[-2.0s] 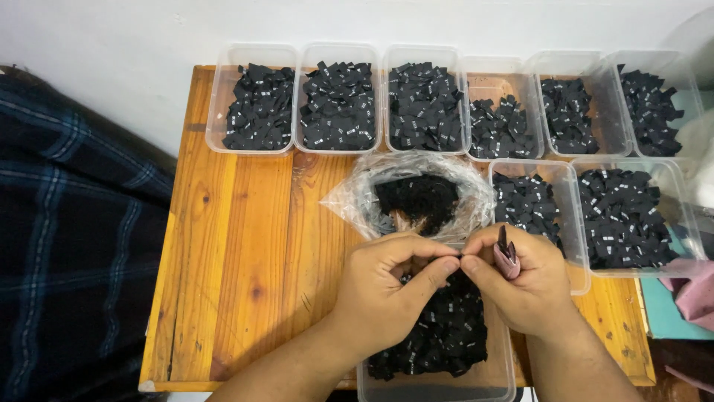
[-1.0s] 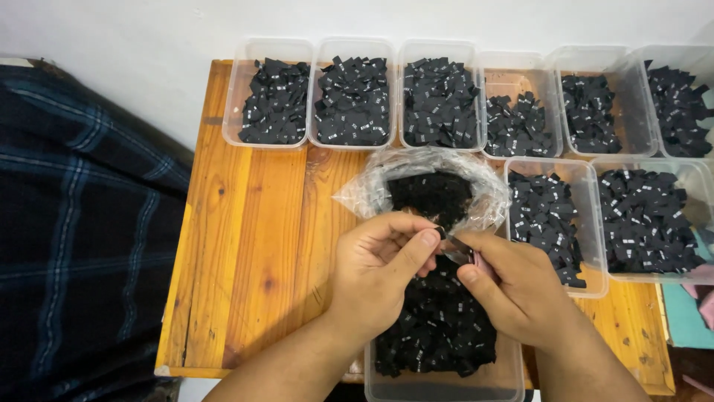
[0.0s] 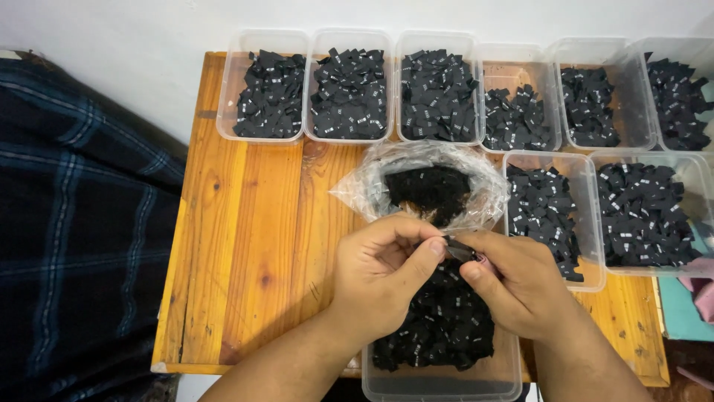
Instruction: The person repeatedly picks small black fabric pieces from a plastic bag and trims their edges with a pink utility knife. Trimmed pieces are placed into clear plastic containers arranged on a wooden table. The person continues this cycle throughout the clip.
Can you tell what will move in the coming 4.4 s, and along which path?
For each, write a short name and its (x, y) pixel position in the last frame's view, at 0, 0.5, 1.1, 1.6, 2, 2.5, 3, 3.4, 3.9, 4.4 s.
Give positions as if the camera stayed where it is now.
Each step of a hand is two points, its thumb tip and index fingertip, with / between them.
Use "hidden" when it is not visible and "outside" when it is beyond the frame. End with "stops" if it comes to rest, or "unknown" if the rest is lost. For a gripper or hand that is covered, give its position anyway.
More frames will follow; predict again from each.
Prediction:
pink-handled thread snips: (471, 255) (472, 254) (475, 247) (472, 250) (473, 247) (473, 238) (514, 248) (519, 246) (518, 241) (496, 248)
small black fabric label: (444, 239) (444, 239) (438, 230) (449, 240) (450, 242) (446, 237) (467, 250) (466, 250) (460, 242) (437, 229)
left hand: (441, 245)/(441, 242) (441, 245)/(444, 242) (434, 236)/(437, 230) (446, 244)/(451, 241) (448, 245)/(452, 242) (441, 242)/(446, 236) (463, 257)/(471, 238) (460, 255)/(470, 238) (450, 246)/(454, 236) (430, 239)/(423, 231)
right hand: (468, 266)/(445, 245) (468, 267)/(453, 255) (474, 257)/(456, 241) (470, 264)/(453, 247) (472, 259)/(454, 240) (474, 251)/(457, 234) (473, 255)/(475, 246) (478, 245)/(475, 246) (481, 238)/(475, 231) (502, 258)/(461, 236)

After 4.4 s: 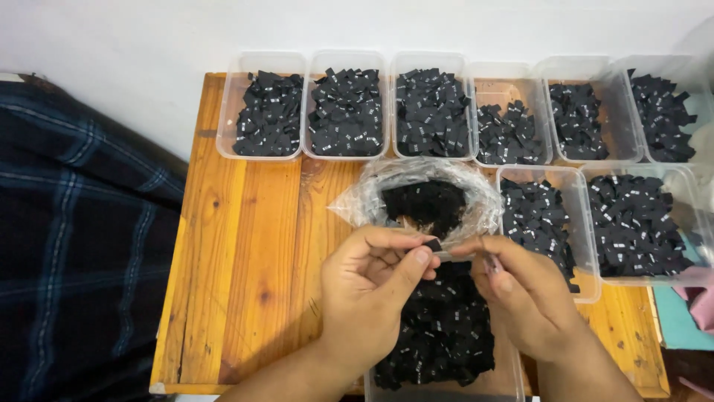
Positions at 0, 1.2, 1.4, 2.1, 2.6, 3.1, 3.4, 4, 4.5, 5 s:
pink-handled thread snips: (491, 261) (464, 266) (465, 267) (467, 269) (468, 270) (683, 371) (623, 342) (474, 270) (453, 268) (452, 274)
small black fabric label: (433, 245) (441, 254) (446, 258) (451, 263) (453, 263) (445, 252) (441, 248) (433, 256) (433, 260) (436, 265)
left hand: (426, 255)/(419, 246) (434, 262)/(434, 250) (443, 266)/(443, 253) (449, 270)/(449, 260) (448, 270)/(449, 260) (438, 261)/(435, 250) (438, 260)/(436, 240) (427, 264)/(431, 251) (425, 263)/(429, 257) (435, 269)/(434, 265)
right hand: (497, 271)/(456, 250) (472, 277)/(444, 263) (471, 279)/(449, 273) (472, 279)/(450, 276) (473, 278)/(448, 271) (664, 330)/(660, 373) (665, 388)/outside (485, 274)/(451, 287) (461, 277)/(449, 296) (459, 282)/(454, 299)

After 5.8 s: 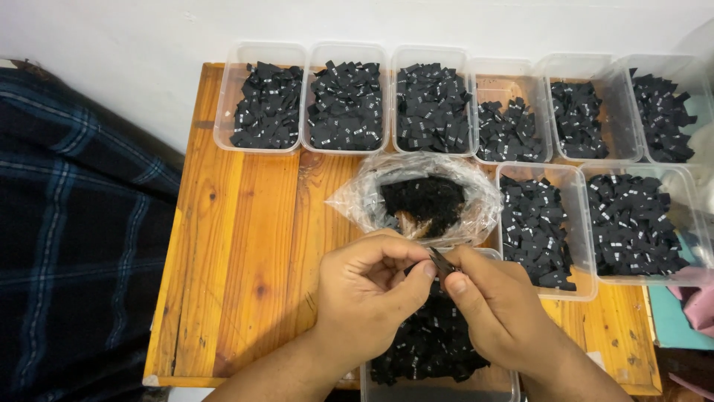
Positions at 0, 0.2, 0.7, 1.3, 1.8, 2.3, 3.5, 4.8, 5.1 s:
left hand: (433, 265)/(431, 262) (432, 263)/(430, 261) (433, 265)/(431, 260) (432, 258)/(435, 243) (434, 263)/(437, 253) (433, 261)/(437, 258) (433, 264)/(434, 261) stops
right hand: (454, 275)/(440, 287) (454, 274)/(447, 293) (454, 274)/(453, 296) (460, 268)/(453, 287) (455, 278)/(439, 270) (455, 279)/(441, 275) (455, 284)/(446, 284) stops

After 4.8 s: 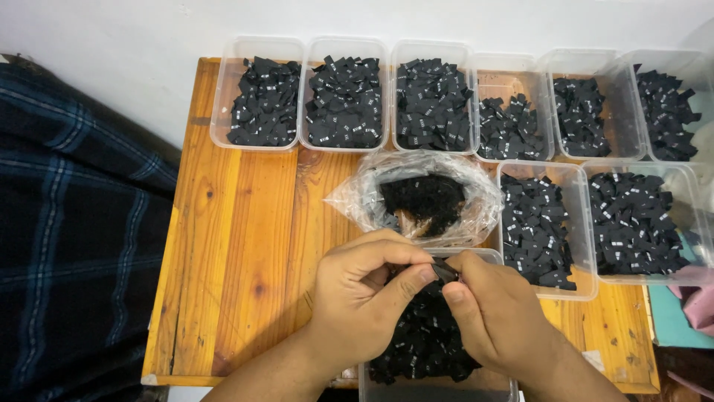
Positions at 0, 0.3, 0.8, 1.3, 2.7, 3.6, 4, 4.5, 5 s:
pink-handled thread snips: (450, 274) (450, 274) (448, 269) (457, 242) (503, 250) (515, 238) (510, 245) (605, 207) (571, 206)
small black fabric label: (435, 266) (435, 266) (436, 264) (418, 232) (448, 255) (446, 240) (452, 251) hidden hidden
left hand: (432, 267)/(434, 265) (431, 267)/(433, 266) (433, 266)/(433, 267) (413, 241)/(419, 228) (441, 268)/(439, 231) (427, 254)/(425, 221) (435, 261)/(433, 226) (443, 268)/(445, 264) (420, 288)/(418, 299)
right hand: (453, 287)/(447, 282) (453, 286)/(447, 279) (452, 278)/(460, 294) (460, 260)/(463, 232) (463, 253)/(463, 256) (482, 244)/(467, 222) (467, 250)/(467, 249) (573, 212)/(570, 223) (553, 209)/(543, 201)

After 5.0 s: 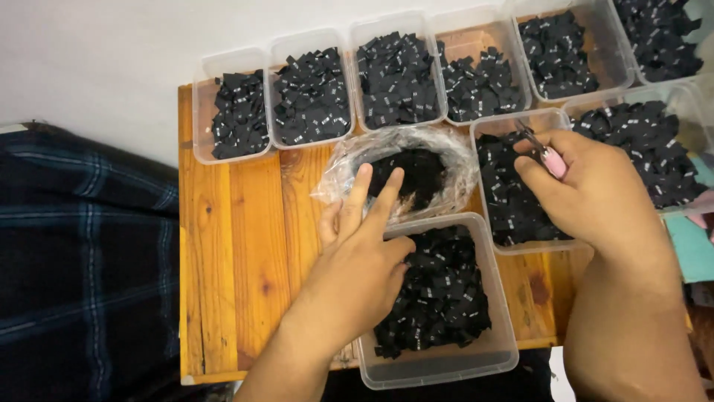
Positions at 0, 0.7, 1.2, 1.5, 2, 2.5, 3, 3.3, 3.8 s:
pink-handled thread snips: (546, 154) (522, 179) (491, 214) (481, 210) (479, 159) (474, 158) (467, 169) (461, 170) (421, 183)
small black fabric label: hidden hidden (424, 231) (420, 228) (415, 173) (415, 177) (409, 182) (407, 180) (367, 173)
left hand: (398, 264)/(399, 275) (404, 265)/(407, 284) (417, 247)/(412, 249) (411, 241)/(411, 237) (410, 190)/(405, 170) (397, 183)/(404, 178) (395, 185)/(400, 184) (395, 183)/(401, 175) (364, 178)/(374, 178)
right hand: (525, 161)/(518, 155) (497, 182)/(487, 164) (450, 234)/(442, 214) (434, 221)/(438, 222) (427, 177)/(431, 176) (432, 167)/(429, 172) (424, 176)/(425, 177) (425, 175)/(423, 175) (416, 189)/(404, 184)

